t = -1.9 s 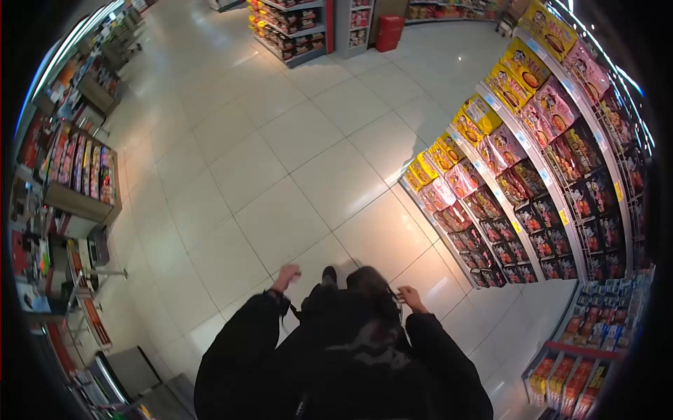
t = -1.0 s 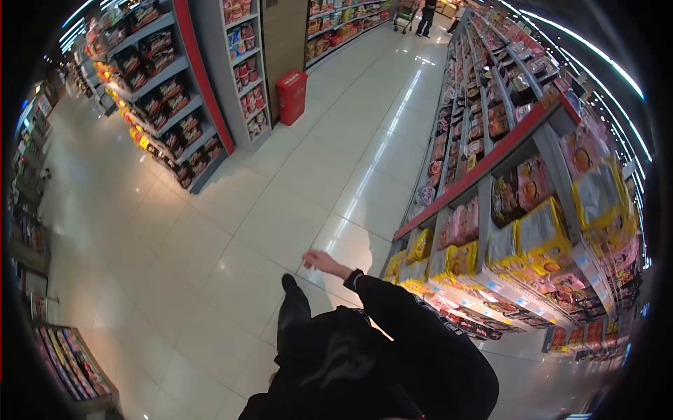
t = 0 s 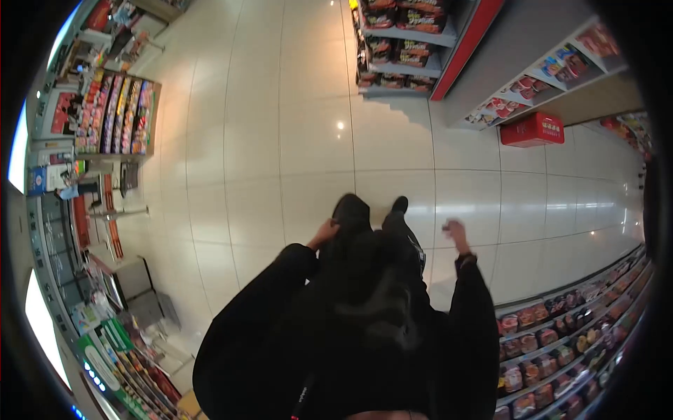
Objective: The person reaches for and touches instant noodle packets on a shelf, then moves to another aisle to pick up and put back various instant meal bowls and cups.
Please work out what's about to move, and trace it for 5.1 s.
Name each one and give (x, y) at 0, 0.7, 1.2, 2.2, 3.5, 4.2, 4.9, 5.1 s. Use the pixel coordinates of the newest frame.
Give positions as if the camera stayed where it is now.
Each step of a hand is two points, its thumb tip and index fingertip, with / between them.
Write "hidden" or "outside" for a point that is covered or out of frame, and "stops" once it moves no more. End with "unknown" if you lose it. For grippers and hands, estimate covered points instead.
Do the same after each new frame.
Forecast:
black and red noodle multipack: hidden outside outside (369, 24) (376, 33) (379, 35) stops
left hand: (339, 224)/(336, 221) (311, 145)/(312, 150) (311, 70)/(315, 76) (362, 24)/(366, 28) (373, 35)/(373, 30) (369, 33)/(370, 30) outside/(358, 1) outside
right hand: (445, 224)/(444, 224) (364, 127)/(379, 121) (355, 64)/(373, 67) (370, 39)/(379, 48) (370, 37)/(377, 48) (371, 42)/(379, 49) stops

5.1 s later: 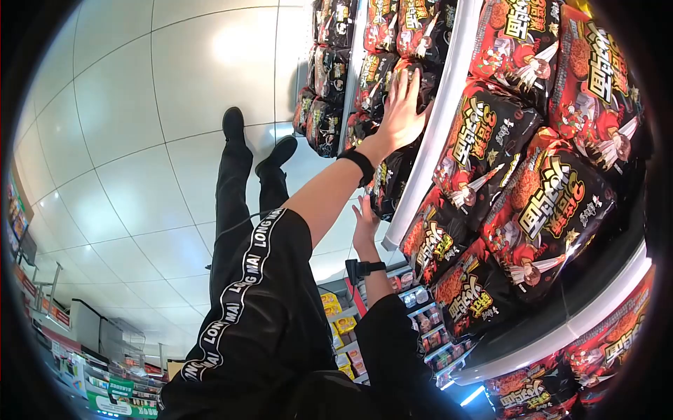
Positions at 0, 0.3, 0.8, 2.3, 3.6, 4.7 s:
left hand: (437, 105)/(414, 68) (425, 103)/(418, 71) (451, 50)/(413, 6) (305, 282)/(284, 273) (394, 201)/(383, 186) (386, 195)/(371, 181)
right hand: (367, 197)/(368, 194) (363, 199)/(368, 196) (330, 228)/(345, 218) (390, 236)/(408, 223) (408, 190)/(420, 175) (409, 189)/(417, 175)

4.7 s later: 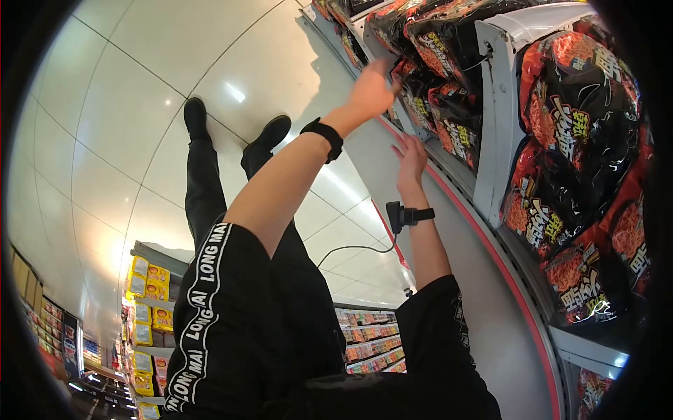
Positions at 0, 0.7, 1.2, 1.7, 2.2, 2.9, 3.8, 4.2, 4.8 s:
left hand: (402, 92)/(395, 61) (391, 35)/(390, 14) (384, 32)/(378, 8) (398, 45)/(397, 9) (350, 59)/(341, 32) (149, 283)/(149, 258) (117, 362)/(100, 307) (205, 378)/(173, 329) (330, 369)/(310, 332)
right hand: (408, 136)/(420, 135) (395, 66)/(420, 67) (397, 111)/(395, 108) (430, 127)/(432, 122) (417, 138)/(422, 133) (256, 314)/(264, 293) (237, 325)/(239, 310) (286, 349)/(283, 340) (128, 288)/(125, 283)

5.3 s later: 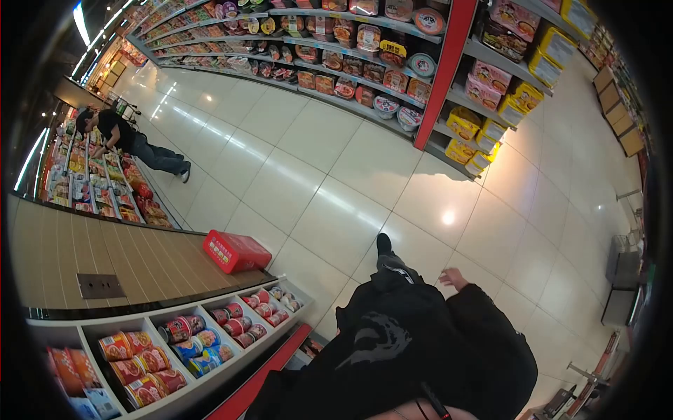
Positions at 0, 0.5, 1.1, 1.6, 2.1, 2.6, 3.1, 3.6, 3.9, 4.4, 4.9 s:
left hand: (327, 321)/(339, 327) (325, 250)/(340, 265) (279, 156)/(284, 178) (264, 123)/(267, 142) (286, 86)/(290, 102) (292, 79)/(292, 93) (335, 41)/(337, 45) (385, 8)/(383, 8) (390, 18)/(383, 15) (392, 15)/(386, 13) (385, 18)/(382, 13)
right hand: (443, 269)/(440, 271) (346, 184)/(347, 187) (374, 200)/(379, 201) (360, 184)/(362, 188) (362, 98)/(363, 102) (364, 111)/(364, 115) (379, 88)/(389, 86) (396, 25)/(409, 24) stops

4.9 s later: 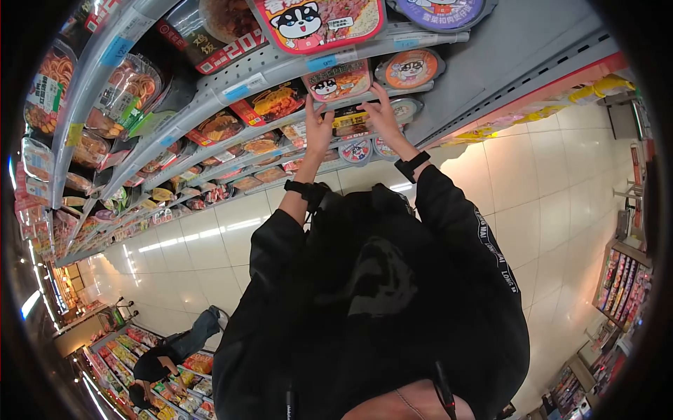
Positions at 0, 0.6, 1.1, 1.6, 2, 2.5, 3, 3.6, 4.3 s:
red meal box with husky logo: (321, 19) (321, 19) (321, 19) (321, 19) (321, 19) outside (324, 5) (358, 126) (316, 21)
left hand: (331, 111)/(307, 95) (379, 104)/(367, 84) (359, 84)/(353, 66) (353, 79)/(340, 61) (350, 105)/(353, 86) (305, 34)/(272, 21) (302, 39)/(267, 22) (342, 167)/(306, 128) (298, 39)/(275, 29)
right hand: (363, 105)/(374, 84) (410, 91)/(440, 85) (397, 84)/(443, 72) (398, 83)/(443, 71) (422, 107)/(445, 89) (410, 61)/(417, 32) (364, 33)/(383, 8) (373, 164)/(373, 138) (365, 64)/(389, 21)

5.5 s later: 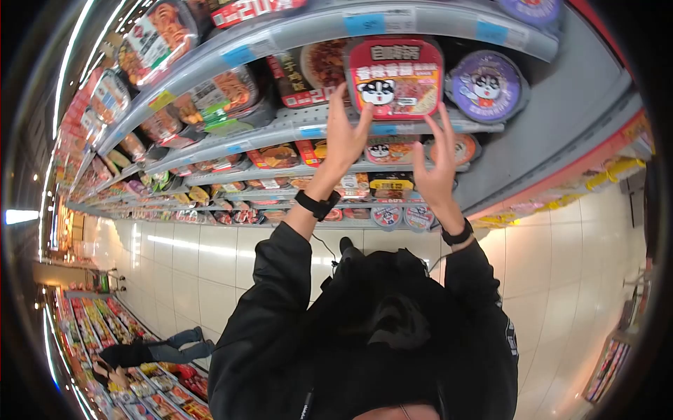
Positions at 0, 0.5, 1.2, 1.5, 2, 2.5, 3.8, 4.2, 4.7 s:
left hand: (371, 105)/(346, 84) (326, 62)/(303, 40) (340, 46)/(325, 35) (330, 43)/(325, 34) (321, 39)/(317, 32) (321, 27)/(317, 22) unknown
right hand: (422, 142)/(428, 117) (407, 198)/(405, 178) (416, 205)/(414, 186) (403, 158)/(395, 134) (399, 121)/(387, 95) (401, 124)/(390, 94) (400, 131)/(393, 98) (404, 127)/(392, 97) (404, 126)/(390, 95)

